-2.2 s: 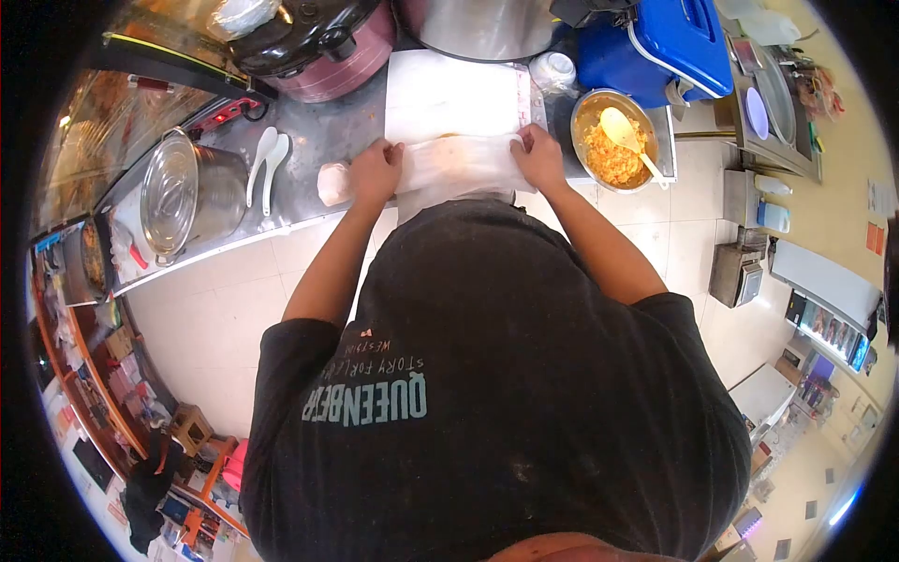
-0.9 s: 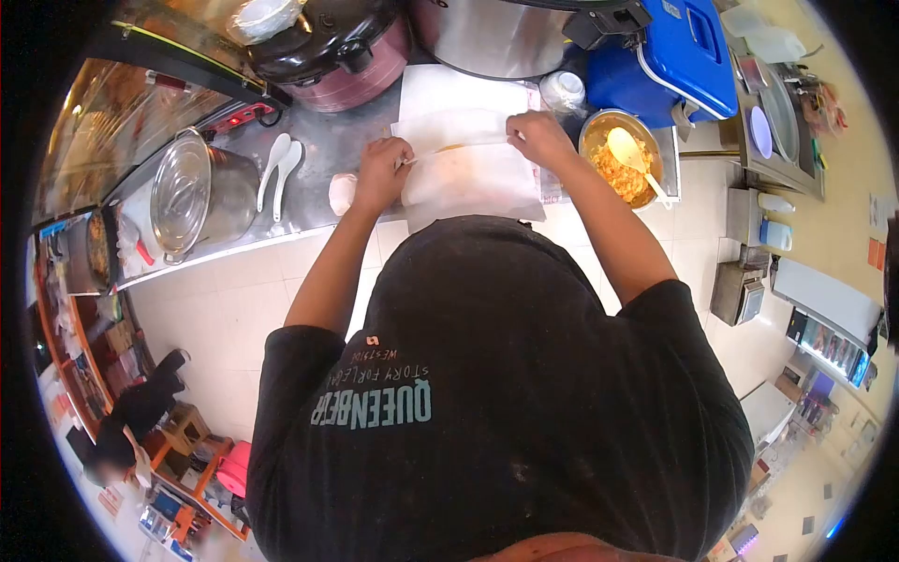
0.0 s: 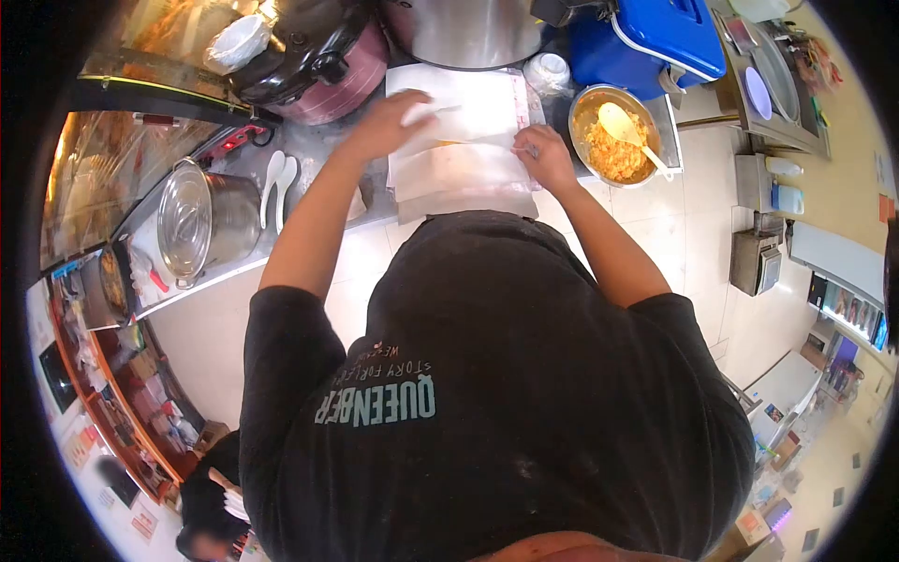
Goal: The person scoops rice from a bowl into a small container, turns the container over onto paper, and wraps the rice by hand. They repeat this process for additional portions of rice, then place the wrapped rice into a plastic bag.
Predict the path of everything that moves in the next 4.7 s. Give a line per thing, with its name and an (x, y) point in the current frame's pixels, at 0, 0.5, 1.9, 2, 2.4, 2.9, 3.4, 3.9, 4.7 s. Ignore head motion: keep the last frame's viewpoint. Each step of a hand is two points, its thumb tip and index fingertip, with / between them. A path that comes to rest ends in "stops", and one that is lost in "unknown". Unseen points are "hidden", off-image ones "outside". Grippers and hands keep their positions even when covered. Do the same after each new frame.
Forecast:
white paper wrapper with rice: (458, 164) (470, 169) (450, 176) (450, 176) (452, 171) (454, 169) (451, 172) (453, 169) (407, 213)
left hand: (430, 126)/(431, 98) (444, 159)/(453, 139) (432, 209)/(429, 182) (428, 200)/(426, 180) (424, 181)/(419, 176) (429, 155)/(435, 150) (427, 187)/(428, 178) (433, 175)/(440, 155) (403, 235)/(407, 188)
right hand: (518, 150)/(521, 146) (523, 152)/(525, 147) (475, 198)/(474, 176) (477, 193)/(477, 176) (479, 178)/(487, 167) (476, 164)/(473, 151) (477, 186)/(475, 175) (479, 187)/(473, 163) (401, 203)/(380, 204)

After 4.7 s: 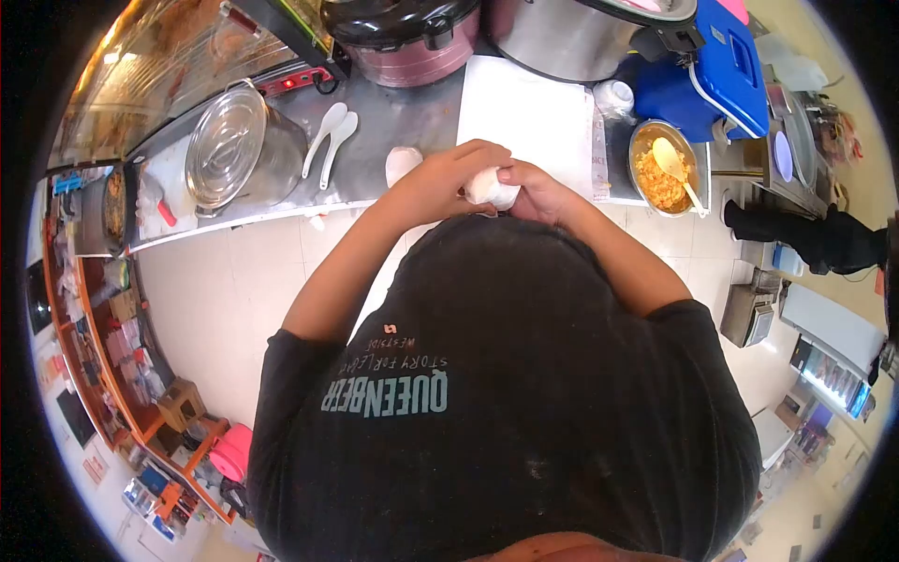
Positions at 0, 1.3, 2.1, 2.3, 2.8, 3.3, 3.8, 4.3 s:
white paper wrapper with rice: (490, 188) (410, 167) stops
yellow rice paddle: (673, 163) (673, 163) (710, 177) (706, 172) (663, 156) (651, 149) (633, 165) (641, 176)
small white cup: (612, 98) (612, 98) (619, 106) (621, 108) (592, 113) (597, 138) (601, 143) (604, 142)
left hand: (491, 206)/(511, 161) (504, 182)/(508, 150) (609, 113)/(633, 90) (614, 122)/(624, 92) (603, 105)/(586, 103) (587, 125)/(596, 126) (590, 131)/(600, 131) (592, 124)/(605, 130)
right hand: (502, 173)/(469, 172) (540, 187)/(544, 149) (733, 208)/(735, 202) (726, 200)/(725, 199) (692, 195)/(682, 177) (676, 182)/(669, 177) (659, 194)/(651, 189) (675, 191)/(664, 198)

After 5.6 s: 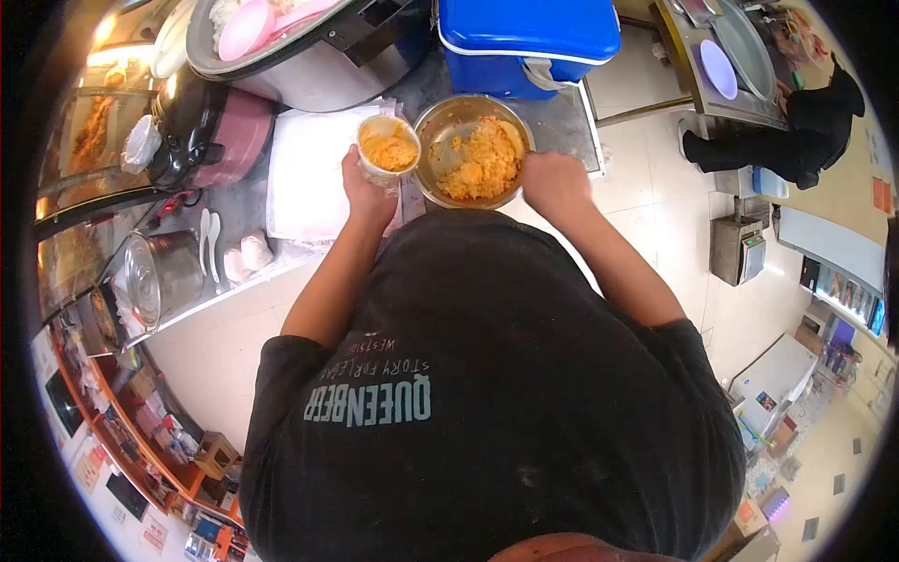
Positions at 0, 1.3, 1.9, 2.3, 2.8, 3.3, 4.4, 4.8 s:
yellow rice paddle: (514, 140) (453, 190) (465, 120) (474, 119) (460, 144) (487, 92) (482, 157) (481, 141)
small white cup: (388, 149) (391, 177) (442, 137) (450, 132) (447, 139) (409, 136) (309, 175) (309, 181)
molded mound of orange rice: hidden hidden hidden hidden (447, 132) (408, 132) hidden hidden
left hand: (353, 147)/(380, 128) (355, 170)/(388, 155) (402, 121)/(435, 109) (412, 116)/(448, 108) (407, 126)/(447, 110) (354, 129)/(403, 108) (327, 181)/(305, 153) (323, 190)/(303, 161)
right hand: (535, 172)/(537, 175) (490, 199)/(491, 202) (521, 173)/(509, 148) (545, 172)/(527, 149) (515, 147)/(520, 156) (549, 120)/(532, 129) (524, 185)/(520, 198) (524, 166)/(515, 174)

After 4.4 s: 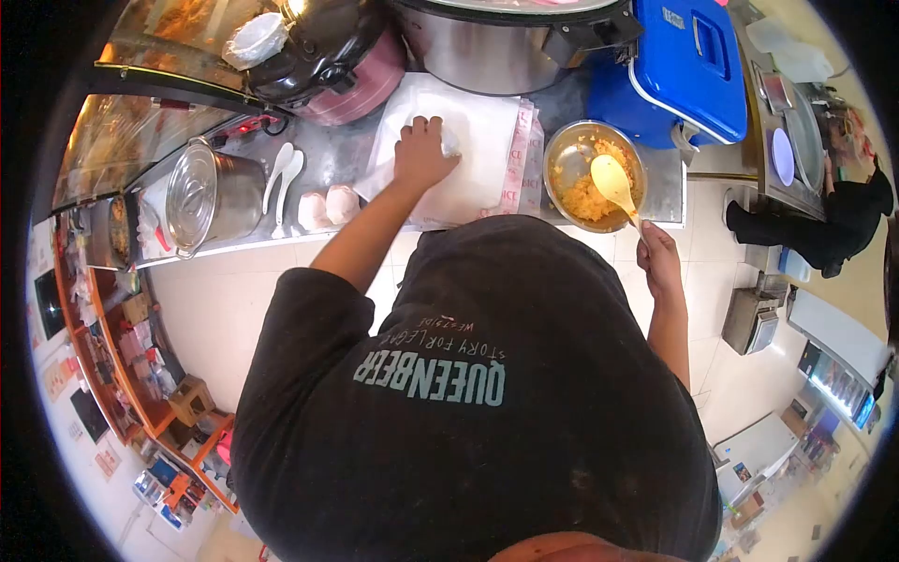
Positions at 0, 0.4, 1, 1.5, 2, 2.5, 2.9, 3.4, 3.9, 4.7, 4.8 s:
yellow rice paddle: (615, 185) (614, 172) (651, 170) (596, 186) (605, 173) (583, 190) (592, 188) (629, 157) (633, 165) (607, 189) (592, 181)
small white cup: (437, 145) (436, 151) (443, 139) (526, 172) (528, 178) (539, 179) (538, 166) (596, 153) (526, 159) (520, 162) (517, 161)
left hand: (455, 157)/(439, 121) (450, 165)/(435, 129) (422, 117)/(438, 117) (496, 153)/(525, 149) (499, 162)/(524, 157) (507, 166)/(535, 158) (503, 153)/(532, 143) (585, 127)/(590, 131) (494, 143)/(522, 132) (492, 148)/(517, 141) (491, 148)/(518, 141)
right hand: (644, 221)/(638, 231) (646, 205)/(634, 208) (679, 205)/(676, 208) (625, 222)/(620, 214) (637, 214)/(637, 213) (595, 213)/(598, 218) (621, 210)/(627, 229) (661, 200)/(654, 185) (661, 189)/(652, 186) (636, 212)/(638, 215) (623, 209)/(624, 209)

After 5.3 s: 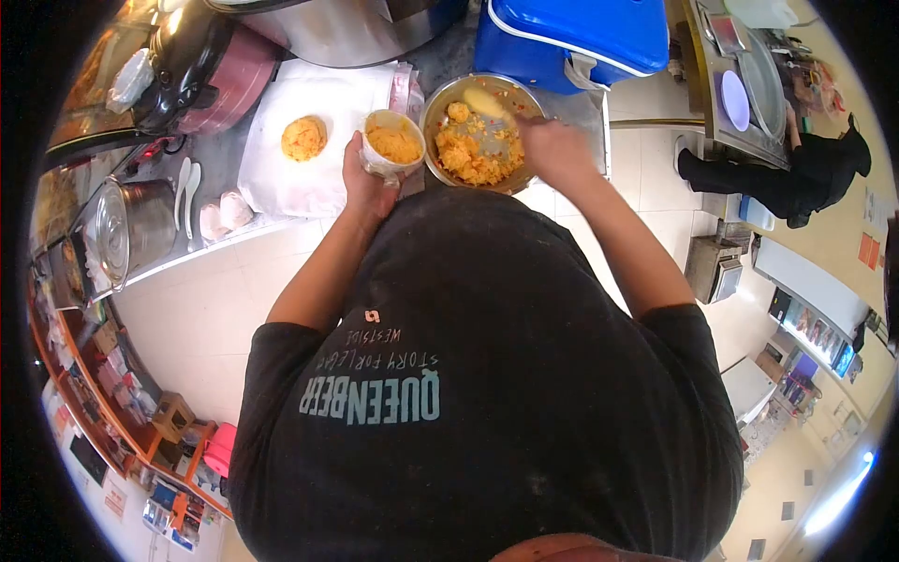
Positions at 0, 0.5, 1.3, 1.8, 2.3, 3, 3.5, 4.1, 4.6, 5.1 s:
white paper wrapper sheet: (306, 140) (306, 140) (306, 140) (306, 140) (306, 140) (306, 140) (306, 140) (319, 141) (320, 144) (322, 150)
yellow rice paddle: (489, 105) (461, 163) (488, 108) (541, 96) (523, 85) (531, 106) (492, 127) stops
small white cup: (392, 145) (409, 154) (462, 112) (487, 100) (479, 102) (420, 111) (200, 210) (177, 191) (172, 176) (172, 176)
molded mound of orange rice: (303, 138) (303, 138) (303, 138) (303, 138) (303, 138) (303, 138) (303, 138) (303, 138) (303, 138) (315, 152)
left hand: (355, 133)/(389, 120) (371, 143)/(408, 130) (426, 87)/(466, 85) (451, 71)/(500, 69) (439, 71)/(489, 63) (363, 101)/(422, 82) (185, 226)/(194, 202) (169, 209)/(172, 198) (282, 211)/(279, 180) (262, 222)/(273, 212)
right hand: (535, 140)/(523, 123) (471, 204)/(474, 199) (541, 175)/(533, 153) (629, 148)/(609, 140) (609, 127)/(590, 130) (583, 145)/(578, 147) (409, 188)/(407, 159) (337, 193)/(336, 183) (347, 176)/(352, 165) (375, 197)/(362, 183)

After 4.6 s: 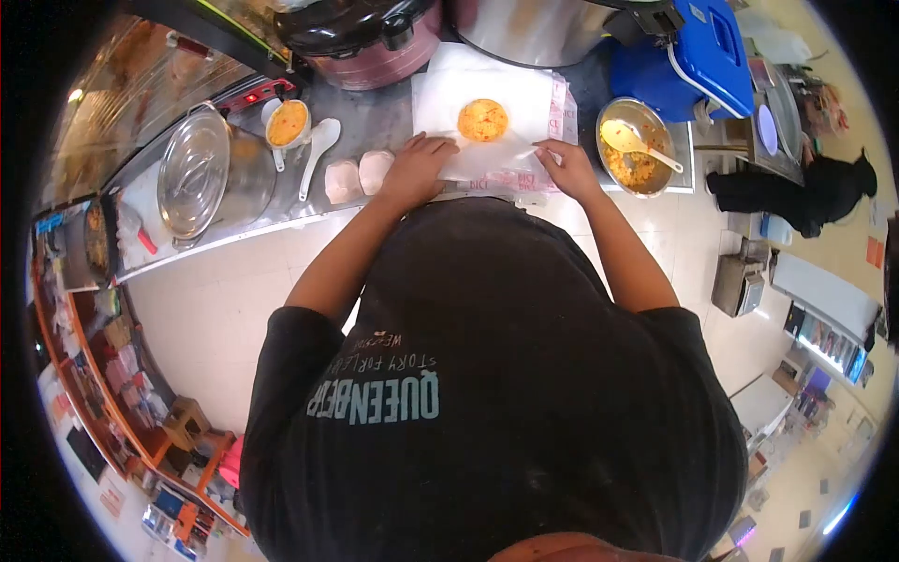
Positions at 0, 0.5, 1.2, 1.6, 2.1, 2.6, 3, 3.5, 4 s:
white paper wrapper sheet: (483, 126) (482, 133) (485, 158) (485, 151) (487, 148) (485, 156) (487, 158) (498, 160) (499, 158)
molded mound of orange rice: (482, 121) (485, 131) (490, 153) (489, 152) (487, 151) (490, 154) hidden hidden hidden
left hand: (452, 179)/(459, 147) (424, 188)/(440, 178) (437, 144)/(432, 128) (496, 182)/(501, 140) (486, 156)/(496, 116) (440, 136)/(445, 130) (507, 143)/(523, 111) (490, 148)/(500, 137) (495, 142)/(497, 135)
right hand: (537, 156)/(536, 149) (548, 182)/(541, 167) (537, 144)/(549, 149) (513, 115)/(509, 94) (540, 138)/(543, 130) (552, 159)/(550, 149) (555, 162)/(547, 150) (558, 155)/(553, 147) (551, 148)/(557, 131)

